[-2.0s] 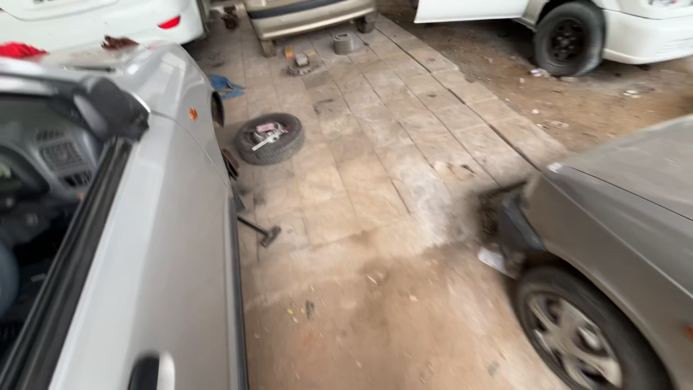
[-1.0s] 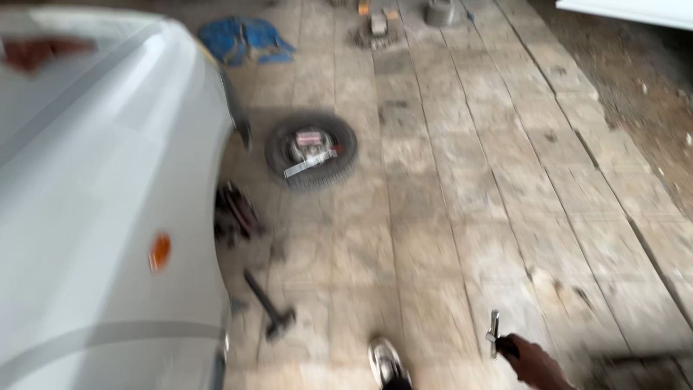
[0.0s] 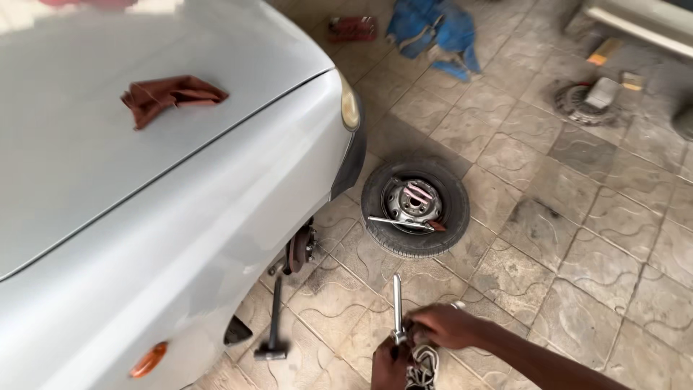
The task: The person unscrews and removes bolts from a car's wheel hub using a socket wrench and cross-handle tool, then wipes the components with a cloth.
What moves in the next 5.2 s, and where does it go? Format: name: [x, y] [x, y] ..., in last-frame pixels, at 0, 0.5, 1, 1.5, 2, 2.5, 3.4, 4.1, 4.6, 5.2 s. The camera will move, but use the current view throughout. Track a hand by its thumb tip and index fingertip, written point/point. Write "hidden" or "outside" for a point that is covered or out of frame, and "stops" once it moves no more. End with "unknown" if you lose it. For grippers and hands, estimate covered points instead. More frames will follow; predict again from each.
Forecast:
chrome T-handle socket wrench: [398, 323] [404, 267] [393, 277] [369, 257] [359, 246] [358, 246] [356, 259] [347, 264] [340, 270] [337, 270]
small dirty brown rag: [417, 334] [418, 281] [398, 286] [380, 262] [367, 251] [366, 250] [378, 237] [370, 246] stops
left hand: [406, 351]/[410, 343] [406, 281]/[402, 278] [389, 299]/[384, 284] [377, 276]/[372, 266] [376, 270]/[360, 253] [376, 271]/[360, 252] [362, 261]/[356, 263] [342, 261]/[343, 266] [338, 265]/[337, 271] [336, 266]/[335, 271]
right hand: [413, 338]/[409, 333] [410, 269]/[406, 270] [396, 275]/[391, 278] [376, 254]/[367, 254] [361, 241]/[355, 242] [361, 241]/[354, 241] [373, 237]/[370, 237] [372, 243]/[366, 241] [374, 250]/[371, 252] [369, 247]/[367, 250]

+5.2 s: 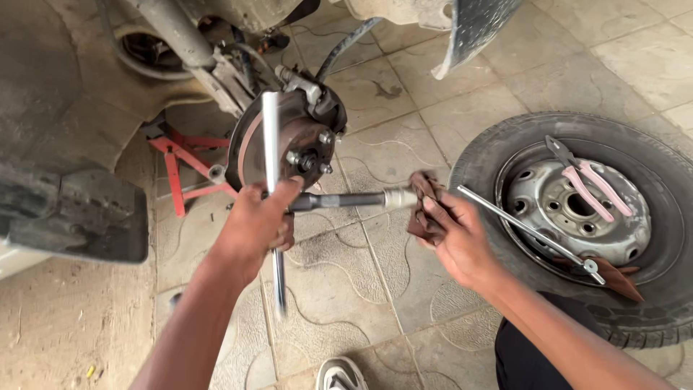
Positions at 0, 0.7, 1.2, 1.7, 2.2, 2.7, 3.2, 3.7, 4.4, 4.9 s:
chrome T-handle socket wrench: [298, 202] [307, 218] [280, 212] [293, 285] [296, 279] [317, 277] [335, 285] [345, 297] [358, 305] [355, 306]
small dirty brown rag: [426, 206] [432, 223] [411, 223] [339, 143] [316, 138] [316, 138] [324, 136] [320, 146] [324, 142] [330, 173]
left hand: [300, 186]/[293, 200] [307, 199]/[299, 218] [287, 204]/[282, 211] [301, 280]/[300, 272] [301, 277]/[305, 269] [326, 282]/[323, 277] [349, 303]/[345, 293] [362, 315]/[358, 305] [371, 324]/[367, 316] [374, 327]/[370, 318]
right hand: [428, 205]/[418, 209] [438, 215]/[439, 224] [424, 209]/[425, 210] [343, 140]/[354, 126] [329, 139]/[330, 134] [328, 141]/[326, 133] [336, 134]/[332, 130] [323, 134]/[323, 132] [340, 147]/[338, 137] [337, 177]/[343, 173]

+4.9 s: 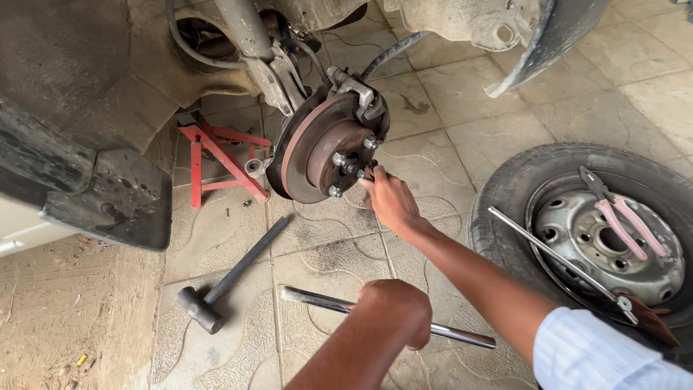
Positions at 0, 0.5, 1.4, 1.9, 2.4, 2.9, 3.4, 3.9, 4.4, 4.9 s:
chrome T-handle socket wrench: [388, 319] [385, 314] [384, 320] [385, 317] [393, 323] [353, 273] [445, 267] [443, 209] [447, 189] [437, 187]
small dirty brown rag: [370, 178] [373, 183] [354, 171] [342, 163] [355, 241] [420, 303] [432, 304] [420, 305] stops
left hand: [409, 343]/[401, 333] [408, 341]/[400, 332] [412, 344]/[402, 336] [409, 344]/[399, 339] [403, 344]/[393, 340] [378, 266]/[373, 265] [443, 282]/[428, 243] [407, 266]/[384, 253] [414, 268]/[393, 252] [414, 248]/[396, 225]
right hand: [371, 183]/[376, 180] [369, 181]/[371, 178] [348, 172]/[358, 172] [339, 163]/[350, 160] [353, 225]/[357, 237] [408, 287]/[407, 281] [447, 241]/[429, 236] [441, 211]/[424, 192] [447, 188]/[426, 171] [425, 188]/[416, 164]

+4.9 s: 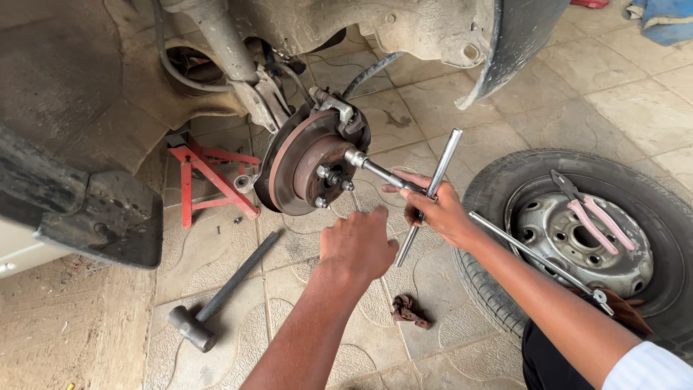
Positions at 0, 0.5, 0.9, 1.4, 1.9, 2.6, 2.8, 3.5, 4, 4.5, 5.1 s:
chrome T-handle socket wrench: [417, 192] [399, 180] [400, 180] [404, 180] [423, 196] [415, 186] [414, 186] [416, 182] [406, 195] [415, 187] [416, 188]
left hand: [397, 248]/[379, 228] [439, 205]/[470, 172] [452, 176]/[453, 160] [452, 166]/[452, 165] [414, 141]/[415, 122] [321, 124]/[288, 118] [322, 125]/[288, 119] [323, 124]/[287, 119] [321, 123]/[294, 111] [385, 179]/[397, 176] [385, 178]/[399, 171]
right hand: [405, 193]/[396, 172] [418, 201]/[423, 171] [414, 203]/[413, 178] [414, 187]/[406, 187] [424, 171]/[414, 173] [426, 166]/[425, 169] [420, 169]/[410, 171] [402, 179]/[394, 175] [418, 208]/[389, 202] [432, 192]/[435, 153] [420, 208]/[417, 182]

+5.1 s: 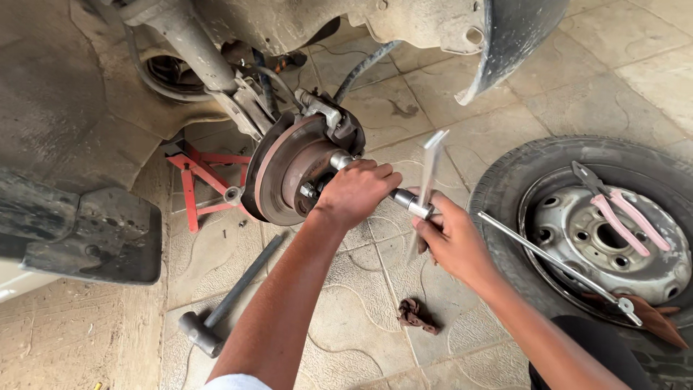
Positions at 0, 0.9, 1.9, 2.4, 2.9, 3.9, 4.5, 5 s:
left hand: [377, 191]/[392, 182] [376, 185]/[387, 179] [368, 179]/[380, 172] [364, 182]/[377, 174] [372, 181]/[378, 177] [368, 180]/[371, 180] [369, 181]/[375, 180] [369, 190]/[377, 187]
right hand: [413, 226]/[410, 196] [420, 219]/[416, 193] [413, 222]/[432, 188] [421, 223]/[411, 206] [434, 217]/[419, 202] [421, 224]/[409, 210] [441, 216]/[411, 205] [427, 230]/[418, 207]

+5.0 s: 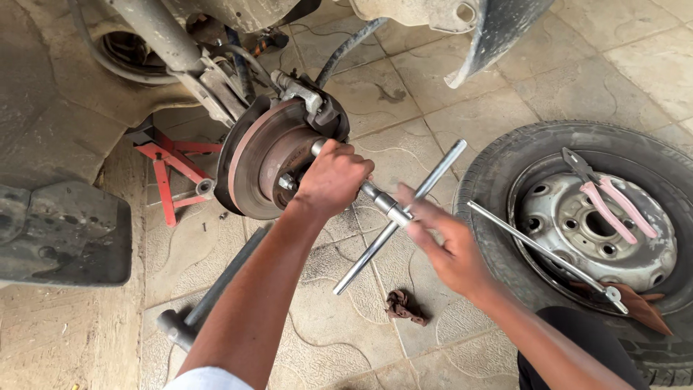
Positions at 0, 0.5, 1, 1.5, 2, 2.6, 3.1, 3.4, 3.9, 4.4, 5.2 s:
left hand: [353, 182]/[361, 178] [355, 176]/[363, 175] [353, 178]/[362, 180] [351, 178]/[358, 176] [351, 173]/[361, 170] [343, 177]/[354, 174] [347, 170]/[358, 166] [347, 173]/[356, 172] [349, 170]/[357, 168] [341, 174]/[350, 172] [347, 173]/[354, 166]
right hand: [414, 226]/[404, 200] [400, 237]/[393, 188] [469, 192]/[448, 194] [401, 246]/[391, 205] [448, 207]/[393, 200] [474, 193]/[459, 167] [437, 206]/[400, 201] [401, 248]/[387, 221] [461, 200]/[399, 196] [472, 192]/[454, 195] [460, 202]/[446, 196]

